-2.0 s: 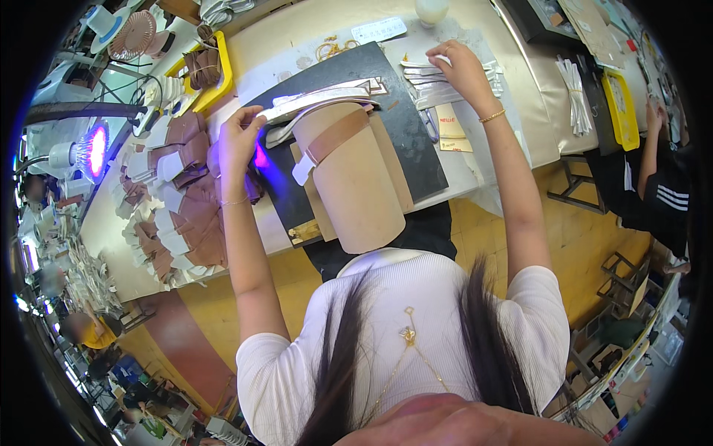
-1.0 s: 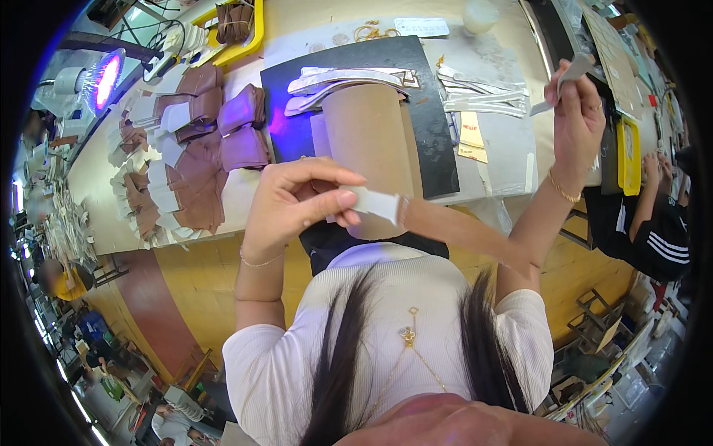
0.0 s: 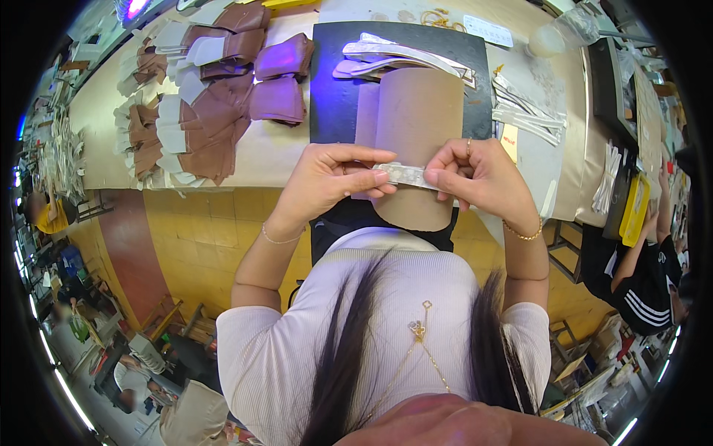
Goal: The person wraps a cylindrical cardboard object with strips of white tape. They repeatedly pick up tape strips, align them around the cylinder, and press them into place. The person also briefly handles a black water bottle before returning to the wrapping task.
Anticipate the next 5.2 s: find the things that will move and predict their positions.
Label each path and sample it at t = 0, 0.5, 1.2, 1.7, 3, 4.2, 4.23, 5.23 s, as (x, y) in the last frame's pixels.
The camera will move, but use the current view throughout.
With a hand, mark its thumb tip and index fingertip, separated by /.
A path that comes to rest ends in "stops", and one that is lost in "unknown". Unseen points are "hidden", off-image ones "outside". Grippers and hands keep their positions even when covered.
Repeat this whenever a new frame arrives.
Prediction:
brown leather strip with white tab: hidden hidden (419, 171) (418, 175) (387, 166) (414, 156) (414, 156) (419, 147)
white tape strip: (421, 177) (421, 179) (421, 179) (418, 182) (400, 159) (411, 161) (411, 161) (430, 139)
left hand: (380, 174)/(389, 157) (379, 172)/(386, 156) (378, 170)/(384, 157) (375, 172)/(372, 153) (331, 151)/(324, 130) (354, 151)/(337, 129) (356, 151)/(338, 129) (395, 121)/(400, 105)
right hand: (429, 175)/(434, 178) (429, 178)/(435, 181) (436, 178)/(441, 178) (439, 183)/(460, 186) (465, 161)/(462, 167) (355, 225)/(370, 152) (358, 225)/(373, 153) (519, 126)/(522, 115)

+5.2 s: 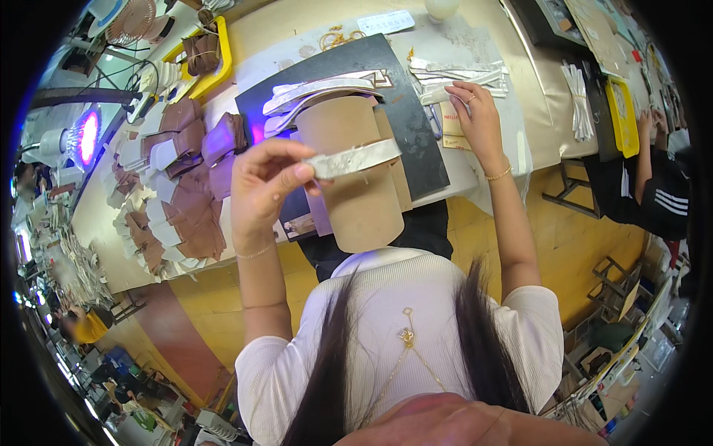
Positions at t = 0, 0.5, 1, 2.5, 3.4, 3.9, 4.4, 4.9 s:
brown leather strip with white tab: (356, 168) (326, 94) hidden hidden hidden hidden (344, 116) (346, 177)
white tape strip: (355, 159) (326, 88) stops
white tape strip: hidden hidden hidden hidden hidden (427, 68) (447, 87) (422, 106)
left hand: (301, 167)/(303, 149) (270, 101)/(264, 90) (129, 237)/(129, 233) (149, 209)/(153, 209) (131, 176)/(131, 175) (140, 95)/(137, 91) (268, 115)/(268, 103) (303, 190)/(301, 175)
right hand: (454, 98)/(452, 85) (453, 104)/(450, 92) (460, 99)/(447, 82) (445, 107)/(448, 98) (440, 103)/(444, 95) (439, 87)/(442, 81) (453, 108)/(452, 96) (431, 122)/(426, 107)

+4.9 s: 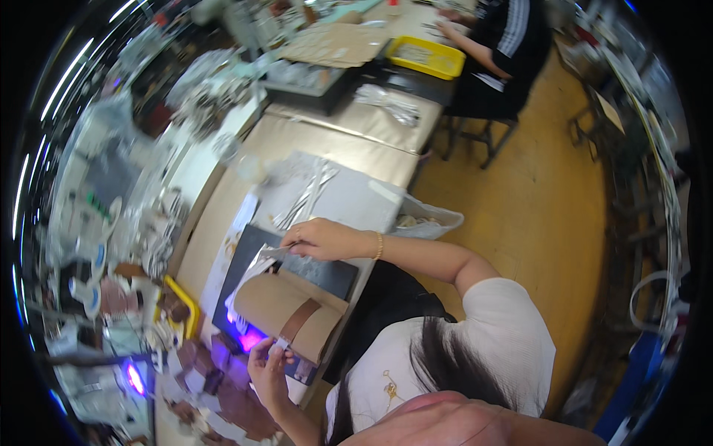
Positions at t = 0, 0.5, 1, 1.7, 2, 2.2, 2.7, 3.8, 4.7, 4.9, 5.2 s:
brown leather strip with white tab: (296, 322) (304, 321) (306, 320) (308, 321) (310, 323) (309, 323) (313, 317) hidden hidden hidden (297, 317)
white tape strip: (283, 251) (276, 258) (272, 275) (274, 280) (274, 283) (273, 283) (285, 293) (301, 324) stops
left hand: (277, 348)/(271, 341) (278, 345)/(276, 338) (279, 346)/(278, 340) (283, 351)/(278, 346) (279, 352)/(278, 346) (276, 351)/(279, 344) (289, 345)/(287, 336) (290, 343)/(288, 332) (293, 342)/(290, 333) (292, 342)/(286, 333) (290, 342)/(275, 333)
right hand: (295, 253)/(287, 248) (282, 259)/(278, 258) (280, 272)/(274, 272) (282, 276)/(276, 277) (281, 281)/(279, 279) (277, 279)/(279, 280) (282, 290)/(287, 285) (298, 320)/(305, 314) (295, 322)/(303, 315) (295, 321)/(303, 314) (299, 322)/(306, 309)

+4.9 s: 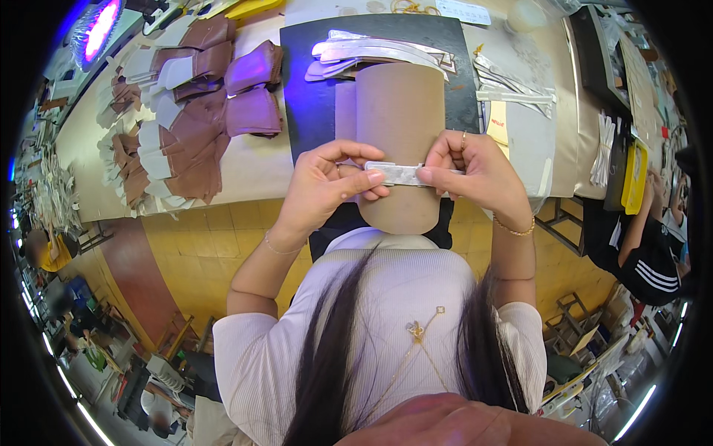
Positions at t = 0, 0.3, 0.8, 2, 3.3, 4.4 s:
brown leather strip with white tab: hidden (419, 165) (410, 166) (392, 169) (388, 170) (413, 154)
white tape strip: (414, 175) (413, 175) (415, 177) (404, 176) (390, 177) (412, 160)
left hand: (377, 175)/(376, 152) (376, 173)/(367, 138) (347, 175)/(332, 130) (345, 168)/(326, 133) (344, 165)/(326, 125) (343, 173)/(323, 127)
right hand: (422, 172)/(432, 175) (419, 175)/(439, 174) (458, 185)/(463, 185) (442, 173)/(448, 176) (434, 161)/(430, 155) (339, 215)/(337, 163)

